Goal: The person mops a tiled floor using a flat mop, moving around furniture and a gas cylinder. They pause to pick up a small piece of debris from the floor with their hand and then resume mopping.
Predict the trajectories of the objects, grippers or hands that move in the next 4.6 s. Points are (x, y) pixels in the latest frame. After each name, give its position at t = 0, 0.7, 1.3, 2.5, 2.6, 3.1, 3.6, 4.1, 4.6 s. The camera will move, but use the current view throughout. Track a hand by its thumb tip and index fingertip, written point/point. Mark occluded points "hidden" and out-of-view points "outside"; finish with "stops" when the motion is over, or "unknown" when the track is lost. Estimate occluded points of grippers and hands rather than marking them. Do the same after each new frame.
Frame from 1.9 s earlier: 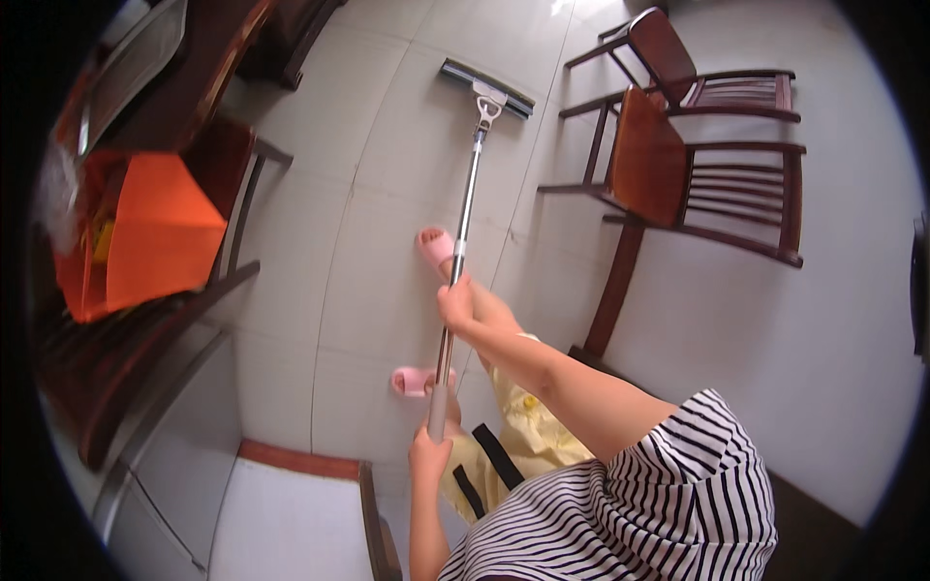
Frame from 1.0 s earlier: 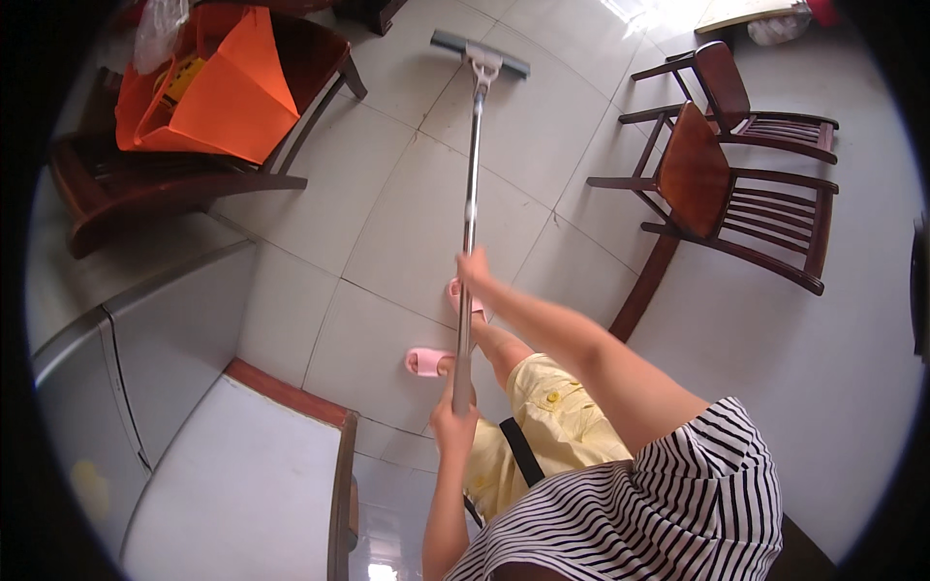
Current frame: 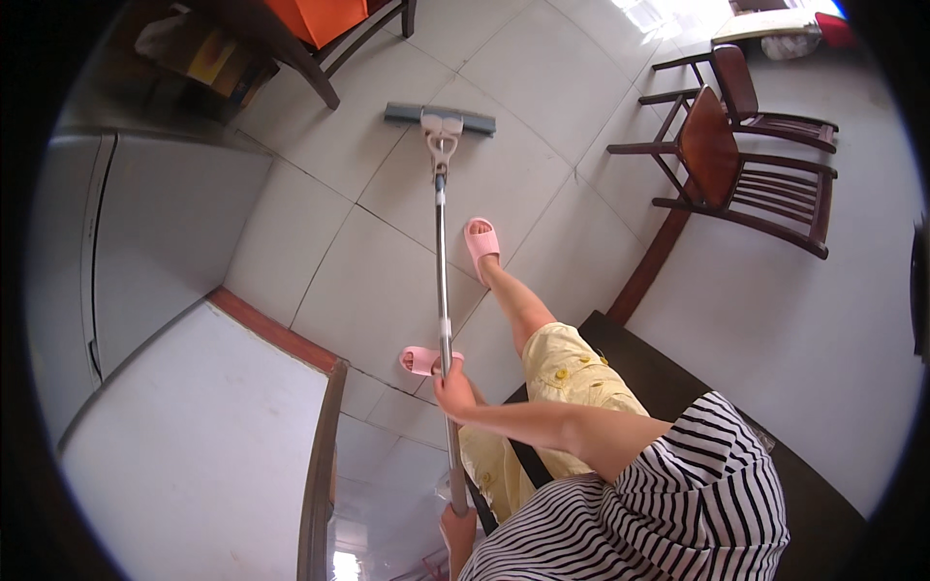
flat sponge mop with metal handle: (443, 298) (462, 269) (421, 225) (443, 243) (442, 231) (460, 323) (490, 227) (470, 323) (491, 317)
left hand: (475, 504)/(465, 506) (492, 475)/(482, 474) (461, 422)/(453, 417) (480, 439)/(474, 436) (480, 426)/(475, 424) (508, 497)/(500, 497) (503, 424)/(494, 420) (456, 500)/(448, 497) (450, 491)/(440, 486)
right hand: (447, 368)/(458, 362) (461, 336)/(471, 332) (428, 277)/(436, 270) (448, 299)/(458, 288) (448, 283)/(458, 273) (472, 379)/(480, 368) (490, 283)/(497, 276) (468, 344)/(478, 338) (464, 367)/(474, 361)

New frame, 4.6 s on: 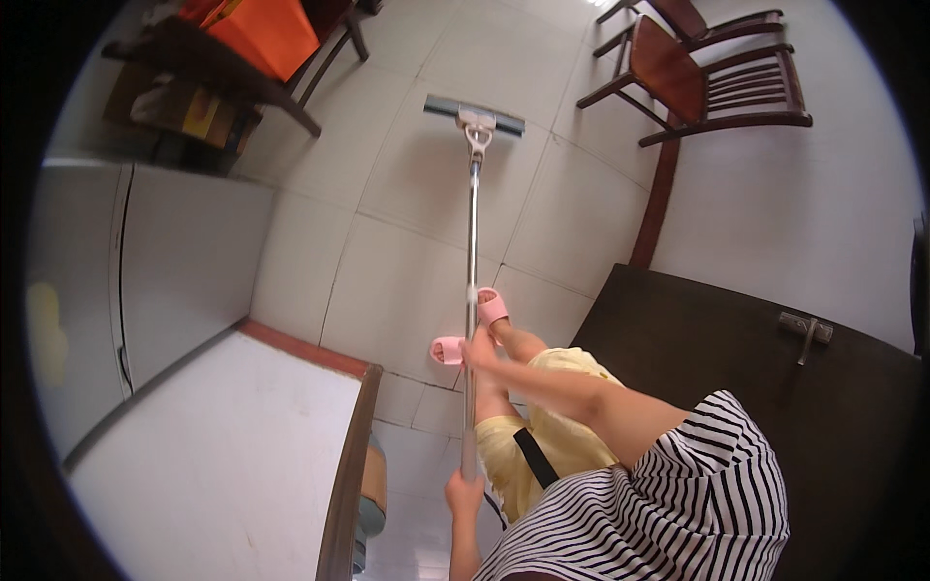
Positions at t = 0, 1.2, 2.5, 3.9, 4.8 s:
flat sponge mop with metal handle: (472, 279) (477, 368) (513, 397) (519, 489) (421, 391)
left hand: (478, 479)/(467, 477) (466, 557)/(454, 556) (473, 570)/(462, 568) outside (513, 513)/(508, 513)
right hand: (461, 341)/(471, 334) (465, 436)/(474, 431) (476, 458)/(484, 455) (493, 551)/(494, 545) (421, 403)/(425, 388)

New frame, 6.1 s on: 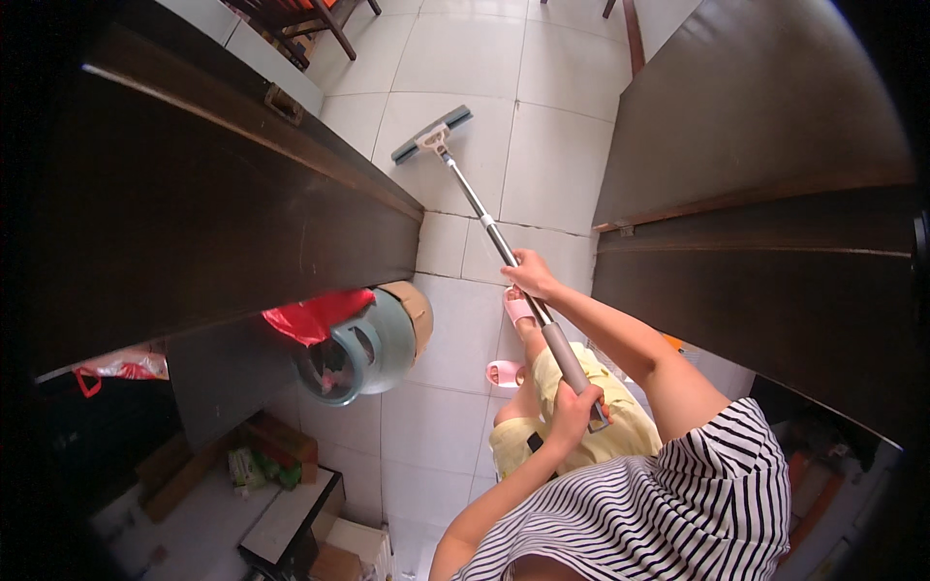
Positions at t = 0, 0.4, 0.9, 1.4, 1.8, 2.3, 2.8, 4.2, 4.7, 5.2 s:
flat sponge mop with metal handle: (490, 227) (486, 139) (467, 219) (483, 315) (490, 366) (493, 164) (499, 232) (543, 313) (587, 425) (539, 326)
left hand: (598, 388)/(597, 392) (517, 266)/(516, 266) (549, 361)/(544, 361) (558, 471)/(553, 470) (528, 528)/(523, 527) (517, 316)/(515, 319) (533, 395)/(529, 396) (586, 435)/(583, 431) (629, 536)/(626, 536) (590, 432)/(589, 432)
right hand: (505, 267)/(510, 268) (492, 176)/(496, 178) (484, 262)/(490, 250) (503, 361)/(513, 338) (499, 424)/(509, 413) (501, 206)/(512, 206) (509, 280)/(522, 274) (555, 349)/(564, 340) (597, 470)/(602, 466) (551, 336)/(554, 339)

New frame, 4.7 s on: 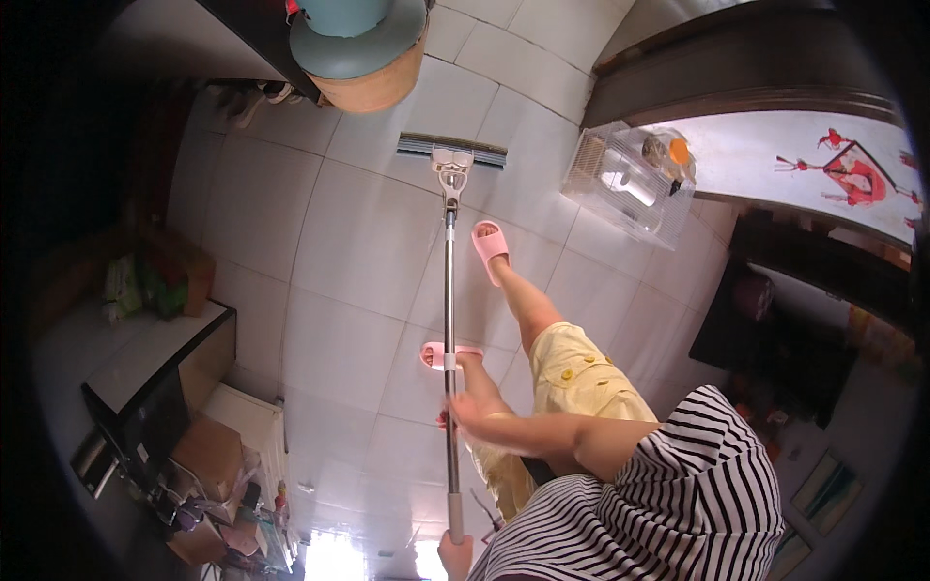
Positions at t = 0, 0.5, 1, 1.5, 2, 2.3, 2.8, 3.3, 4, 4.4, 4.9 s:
flat sponge mop with metal handle: (450, 334) (469, 139) (472, 207) (459, 344) (488, 255) (541, 169) (525, 241) (490, 370) (500, 232) (454, 360) (435, 361)
left hand: (473, 537)/(466, 536) (468, 329)/(463, 331) (503, 401)/(500, 403) (477, 521)/(473, 521) (484, 435)/(477, 432) (529, 333)/(516, 322) (493, 408)/(483, 401) (482, 543)/(475, 544) (494, 390)/(486, 388) (481, 521)/(473, 520) (487, 509)/(483, 510)
right hand: (448, 410)/(454, 408) (463, 179)/(465, 184) (474, 244)/(477, 249) (455, 403)/(460, 403) (477, 300)/(479, 305) (525, 186)/(525, 197) (504, 270)/(505, 279) (473, 414)/(477, 418) (493, 246)/(494, 256) (449, 410)/(459, 408) (438, 410)/(448, 407)

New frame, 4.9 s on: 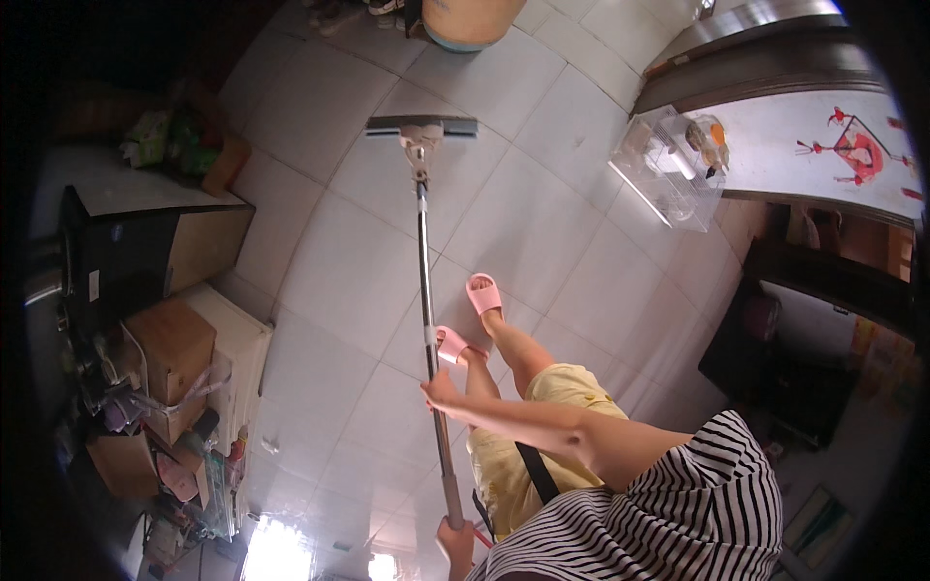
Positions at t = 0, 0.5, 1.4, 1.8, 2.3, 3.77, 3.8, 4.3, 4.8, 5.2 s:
flat sponge mop with metal handle: (429, 317) (362, 144) (430, 366) (338, 238) (269, 167) (422, 416) (424, 423) (314, 300) (339, 365) (355, 400)
left hand: (467, 521)/(460, 522) (470, 292)/(469, 302) (488, 526)/(484, 528) (442, 396)/(441, 396) (354, 272)/(350, 275) (510, 542)/(507, 543) (511, 543)/(508, 544) (415, 438)/(416, 440) (438, 490)/(435, 488) (478, 505)/(477, 504)
right hand: (421, 382)/(434, 380) (371, 178)/(383, 179) (442, 423)/(445, 414) (365, 284)/(369, 276) (302, 208)/(307, 186) (435, 449)/(441, 441) (433, 452)/(438, 443) (342, 305)/(341, 293) (362, 367)/(361, 357) (379, 414)/(379, 405)

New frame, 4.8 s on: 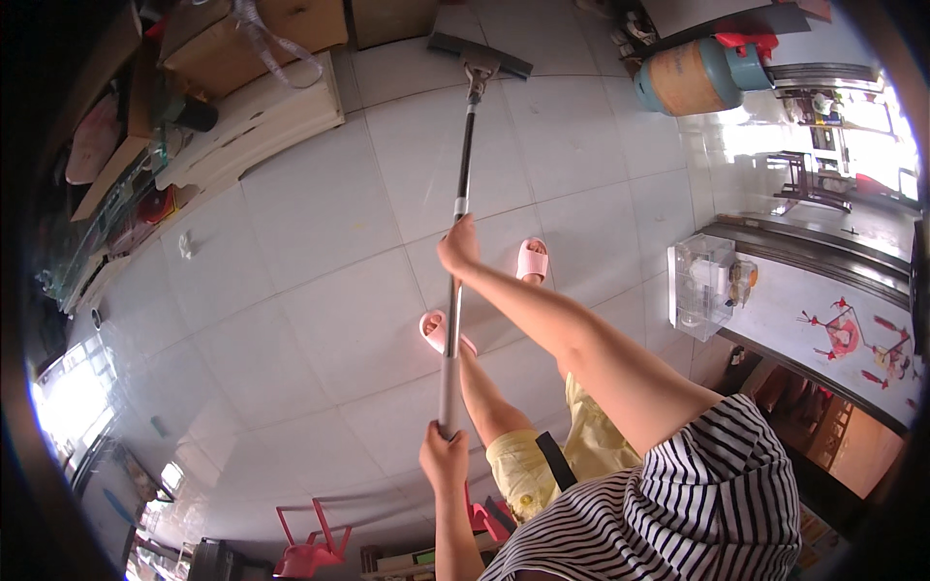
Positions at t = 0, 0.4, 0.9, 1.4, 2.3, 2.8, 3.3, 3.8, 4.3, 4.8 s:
flat sponge mop with metal handle: (461, 203) (420, 260) (436, 329) (445, 352) (426, 304) (449, 366) (434, 360) (481, 326) (561, 198) (431, 384)
left hand: (458, 435)/(447, 433) (474, 481)/(465, 480) (479, 529)/(473, 528) (506, 543)/(501, 543) (483, 499)/(477, 499) (504, 545)/(498, 547) (523, 536)/(517, 534) (503, 529)/(494, 528) (538, 399)/(520, 392) (391, 574)/(381, 573)
right hand: (451, 235)/(461, 225) (420, 300)/(430, 290) (433, 367)/(439, 351) (451, 389)/(460, 360) (431, 338)/(441, 314) (460, 411)/(468, 384) (453, 413)/(452, 386) (476, 381)/(486, 363) (541, 223)/(549, 217) (409, 434)/(423, 418)

